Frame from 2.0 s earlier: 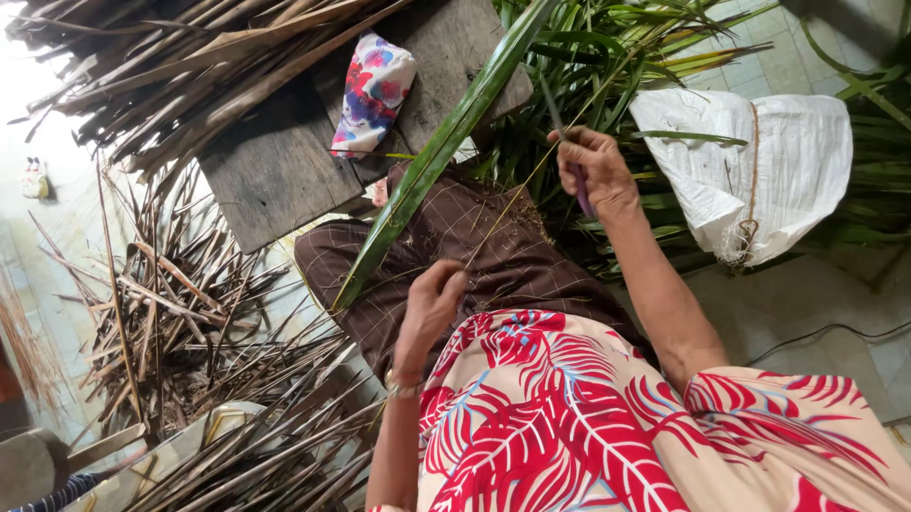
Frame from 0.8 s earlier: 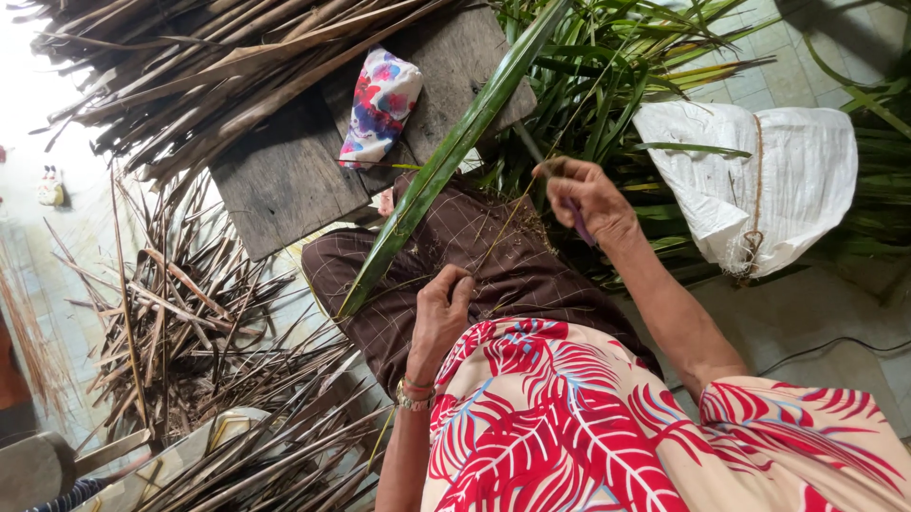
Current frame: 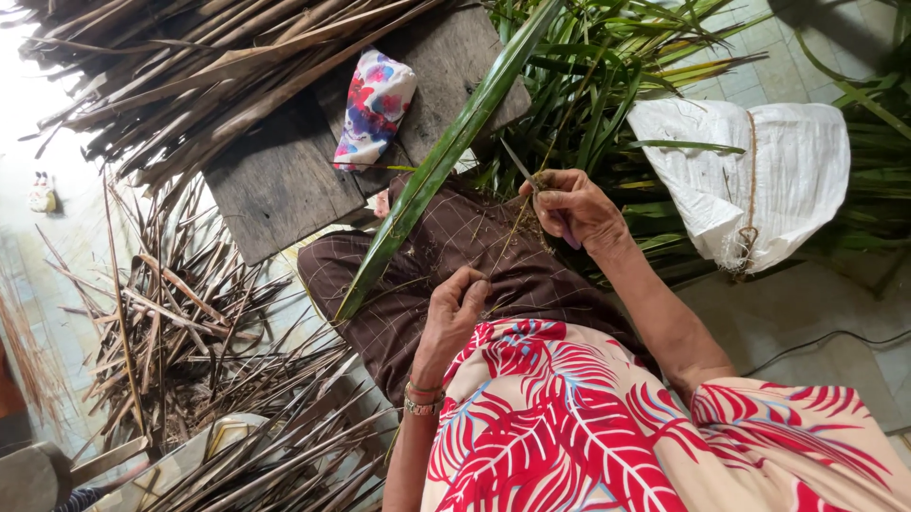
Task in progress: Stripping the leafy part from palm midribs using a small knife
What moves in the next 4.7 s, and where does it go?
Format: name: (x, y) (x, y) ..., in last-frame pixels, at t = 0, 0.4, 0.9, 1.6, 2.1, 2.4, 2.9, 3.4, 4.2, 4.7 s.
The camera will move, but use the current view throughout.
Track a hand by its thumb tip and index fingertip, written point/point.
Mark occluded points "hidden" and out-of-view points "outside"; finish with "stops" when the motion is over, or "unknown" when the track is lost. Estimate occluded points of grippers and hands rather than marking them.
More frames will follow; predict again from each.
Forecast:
small knife with purple handle: (538, 191) (567, 165) (554, 173) (592, 141) (624, 102) (607, 161) (509, 217) (548, 156) (548, 181) (590, 136)
thin yellow palm midrib: (527, 202) (539, 190) (536, 181) (549, 171) (481, 234) (446, 202) (508, 191) (510, 202) (529, 206) (551, 178)
left hand: (484, 284)/(493, 294) (471, 311)/(474, 318) (462, 320)/(465, 327) (439, 348)/(441, 352) (405, 357)/(410, 357) (418, 289)/(427, 289) (481, 235)/(487, 235) (476, 261)/(482, 264) (492, 265)/(502, 270) (487, 279)/(491, 284)
right hand: (542, 202)/(532, 189) (565, 166)/(550, 159) (553, 167)/(536, 159) (587, 121)/(573, 117) (621, 82)/(612, 81) (586, 163)/(594, 153) (510, 226)/(502, 210) (546, 163)/(538, 149) (547, 190)/(538, 176) (588, 134)/(575, 127)

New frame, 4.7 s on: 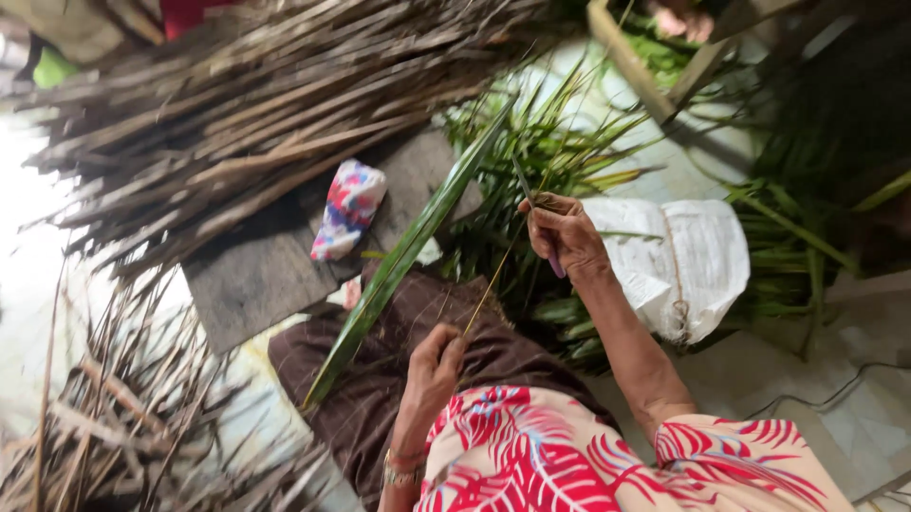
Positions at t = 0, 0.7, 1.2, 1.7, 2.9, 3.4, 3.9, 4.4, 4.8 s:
small knife with purple handle: (537, 213) outside (670, 190) (481, 284) (547, 208) (493, 273) (512, 250) (553, 202) (479, 303)
thin yellow palm midrib: (510, 249) (473, 280) (495, 247) (496, 242) (512, 245) (501, 248) (498, 258) (514, 244) (496, 253)
left hand: (461, 343)/(465, 348) (447, 338)/(451, 326) (462, 307)/(467, 300) (472, 289)/(483, 298) (466, 328)/(474, 329) (476, 309)/(480, 311) (462, 338)/(467, 342) (440, 366)/(445, 370) (469, 312)/(476, 317)
right hand: (535, 212)/(524, 207) outside (646, 187)/(649, 159) (482, 295)/(476, 282) (542, 208)/(534, 200) (497, 282)/(494, 275) (510, 251)/(505, 243) (549, 191)/(540, 190) (481, 306)/(475, 294)

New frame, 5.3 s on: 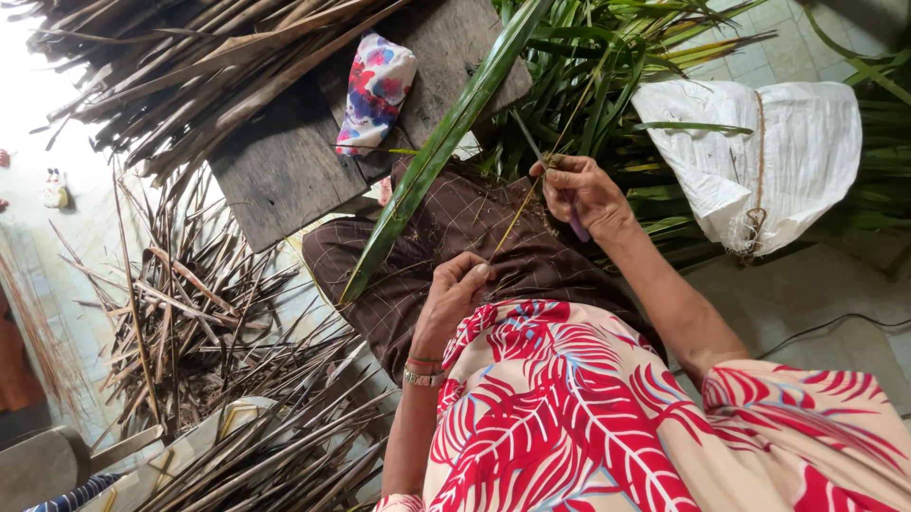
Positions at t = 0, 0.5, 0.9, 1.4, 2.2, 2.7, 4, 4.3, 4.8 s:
small knife with purple handle: (549, 174) (608, 118) (507, 221) (547, 169) (505, 223) (573, 152) (672, 107) (606, 129) (533, 196)
thin yellow palm midrib: (534, 188) (551, 164) (530, 163) (525, 181) (530, 173) (531, 182) (534, 198) (502, 176) (537, 164)
left hand: (486, 265)/(494, 273) (467, 288)/(471, 293) (486, 234)/(489, 237) (470, 264)/(471, 270) (479, 232)/(484, 242) (447, 287)/(447, 289) (424, 305)/(430, 308) (462, 256)/(468, 262) (494, 234)/(497, 237)
right hand: (548, 175)/(540, 167) (605, 103)/(592, 100) (502, 223)/(502, 217) (543, 166)/(534, 163) (500, 223)/(496, 215) (568, 142)/(559, 140) (685, 61)/(669, 62) (596, 126)/(595, 117) (530, 195)/(526, 185)

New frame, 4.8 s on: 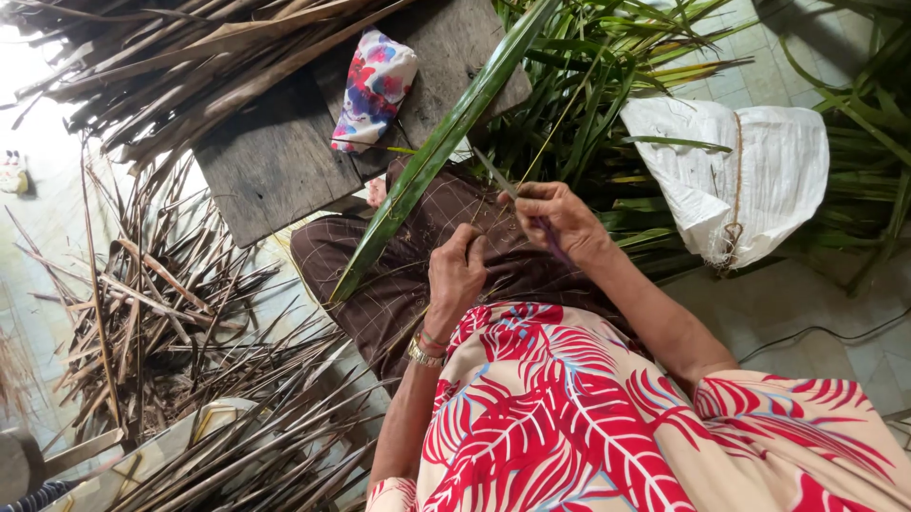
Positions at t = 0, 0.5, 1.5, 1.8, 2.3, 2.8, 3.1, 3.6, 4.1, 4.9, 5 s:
small knife with purple handle: (521, 205) (576, 154) (653, 117) (489, 222) (526, 182) (554, 158) (598, 129) (638, 137) (522, 200) (465, 199) (460, 213)
thin yellow palm midrib: (527, 174) (532, 188) (423, 213) (489, 188) (489, 197) (489, 202) (490, 199) (148, 158) (256, 288) (405, 234) (400, 248)
left hand: (482, 241)/(485, 243) (455, 280)/(461, 286) (390, 288)/(396, 294) (459, 235)/(460, 239) (440, 248)/(449, 253) (424, 268)/(427, 280) (396, 285)/(398, 294) (211, 311)/(204, 309) (191, 300)/(186, 299) (283, 289)/(310, 232) (250, 300)/(275, 232)
right hand: (518, 204)/(515, 194) (574, 143)/(565, 140) (648, 99)/(644, 96) (490, 228)/(484, 207) (518, 175)/(517, 169) (549, 144)/(538, 139) (597, 108)/(586, 106) (637, 111)/(624, 111) (519, 194)/(503, 180) (459, 185)/(445, 178) (456, 205)/(441, 197)

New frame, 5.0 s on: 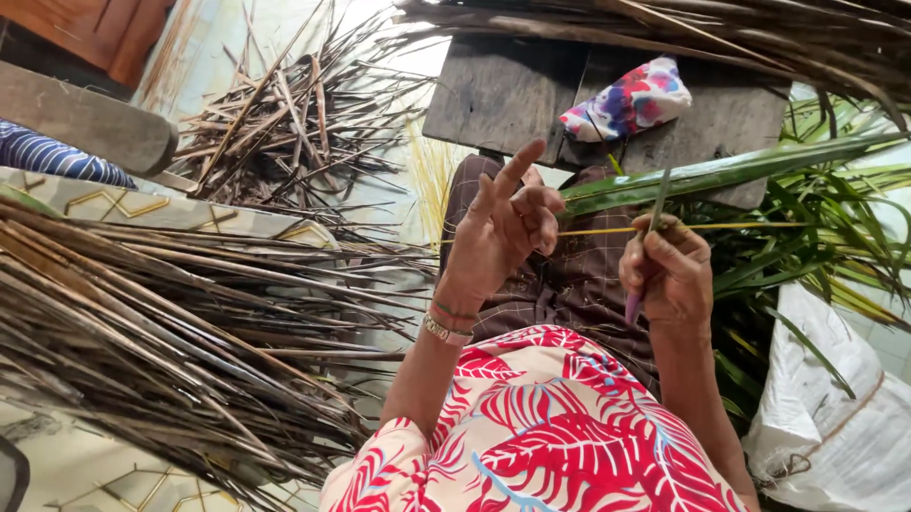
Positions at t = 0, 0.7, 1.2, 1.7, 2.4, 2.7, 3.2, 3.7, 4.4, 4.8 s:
small knife with purple handle: (649, 245) (642, 258) (641, 265) (648, 273) (652, 273) (665, 266) (700, 262) (675, 266) (694, 262) (703, 257)
thin yellow palm midrib: (598, 232) (585, 251) (621, 259) (582, 266) (594, 268) (630, 266) (611, 280) (611, 251) (613, 282) (624, 285)
left hand: (482, 174)/(536, 143) (522, 206)/(540, 169) (608, 267)/(615, 263) (608, 273)/(608, 267) (622, 274)/(617, 270) (618, 275)/(617, 273) (601, 281)/(597, 289) (604, 256)/(607, 258) (604, 286)/(609, 294) (620, 290)/(621, 297)
right hand: (653, 237)/(644, 221) (641, 258)/(633, 243) (643, 260)/(636, 248) (647, 270)/(642, 256) (653, 277)/(650, 257) (666, 265)/(672, 271) (700, 255)/(698, 248) (668, 268)/(680, 254) (694, 260)/(695, 250) (708, 251)/(701, 242)

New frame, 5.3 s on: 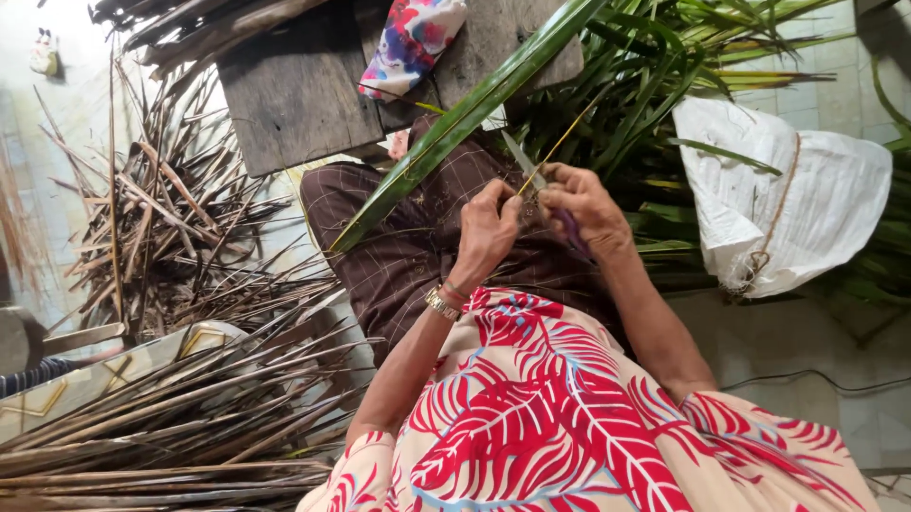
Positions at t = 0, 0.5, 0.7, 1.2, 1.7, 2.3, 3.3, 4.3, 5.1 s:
small knife with purple handle: (547, 195) (535, 208) (541, 199) (662, 136) (524, 208) (592, 144) (571, 156) (559, 191) (609, 159)
thin yellow palm midrib: (520, 192) (524, 199) (517, 205) (477, 252) (490, 234) (459, 270) (471, 244) (457, 233) (472, 273)
left hand: (517, 201)/(519, 204) (522, 210)/(523, 201) (518, 216)/(520, 211) (482, 249)/(483, 251) (502, 221)/(507, 209) (489, 250)/(489, 252) (492, 219)/(490, 226) (470, 210)/(466, 214) (491, 264)/(490, 260)
right hand: (542, 195)/(542, 177) (530, 206)/(524, 191) (538, 200)/(532, 188) (671, 103)/(661, 104) (527, 214)/(517, 197) (596, 119)/(591, 109) (566, 143)/(557, 140) (553, 172)/(540, 143) (613, 129)/(592, 130)

